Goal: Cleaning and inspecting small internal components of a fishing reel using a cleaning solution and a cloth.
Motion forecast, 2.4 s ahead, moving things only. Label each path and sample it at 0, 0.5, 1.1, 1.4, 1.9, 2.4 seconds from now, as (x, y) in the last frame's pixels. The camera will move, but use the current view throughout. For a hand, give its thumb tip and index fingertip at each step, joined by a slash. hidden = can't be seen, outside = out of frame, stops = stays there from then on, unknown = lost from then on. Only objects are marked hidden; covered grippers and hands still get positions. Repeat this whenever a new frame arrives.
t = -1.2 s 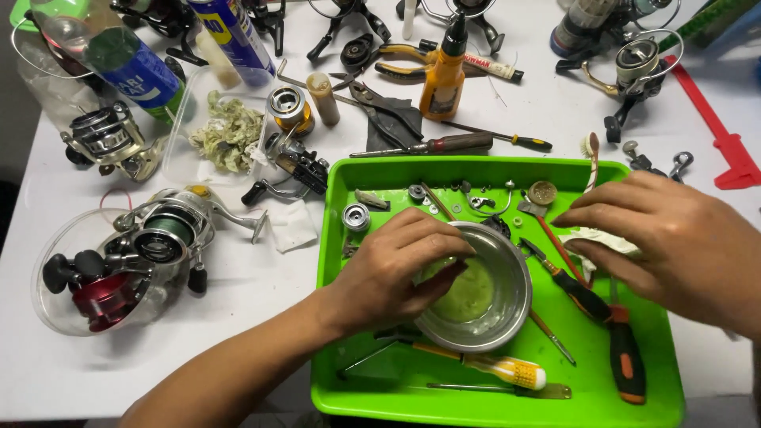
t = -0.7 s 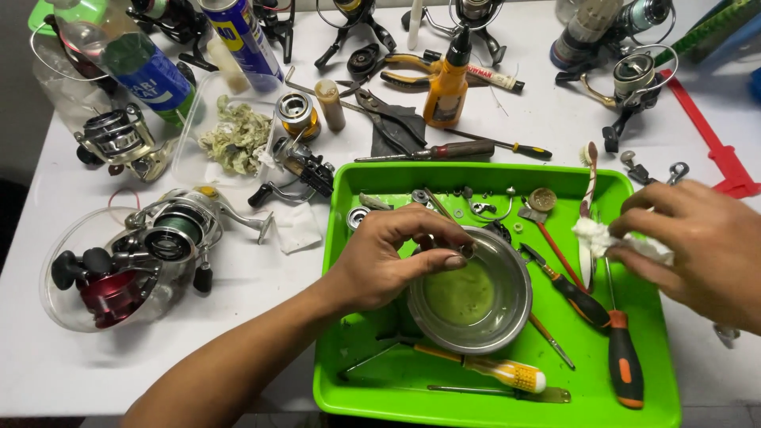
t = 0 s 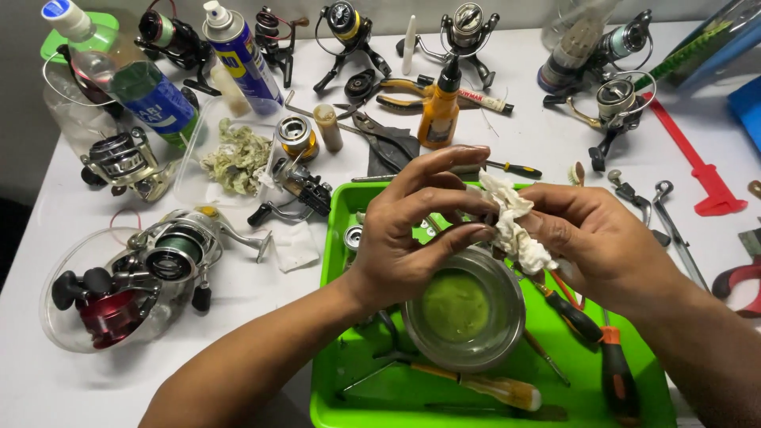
crumpled white cloth: (515, 226) (506, 240) (496, 235) (485, 220) (488, 237) (483, 218)
left hand: (487, 230)/(491, 206) (489, 227)/(488, 208) (487, 247)/(483, 225) (459, 228)/(467, 218) (484, 242)/(484, 222) (463, 224)/(466, 218)
right hand: (528, 221)/(498, 209) (524, 246)/(486, 219) (494, 230)/(494, 246) (491, 233)/(481, 198) (486, 254)/(475, 225) (480, 240)/(475, 211)

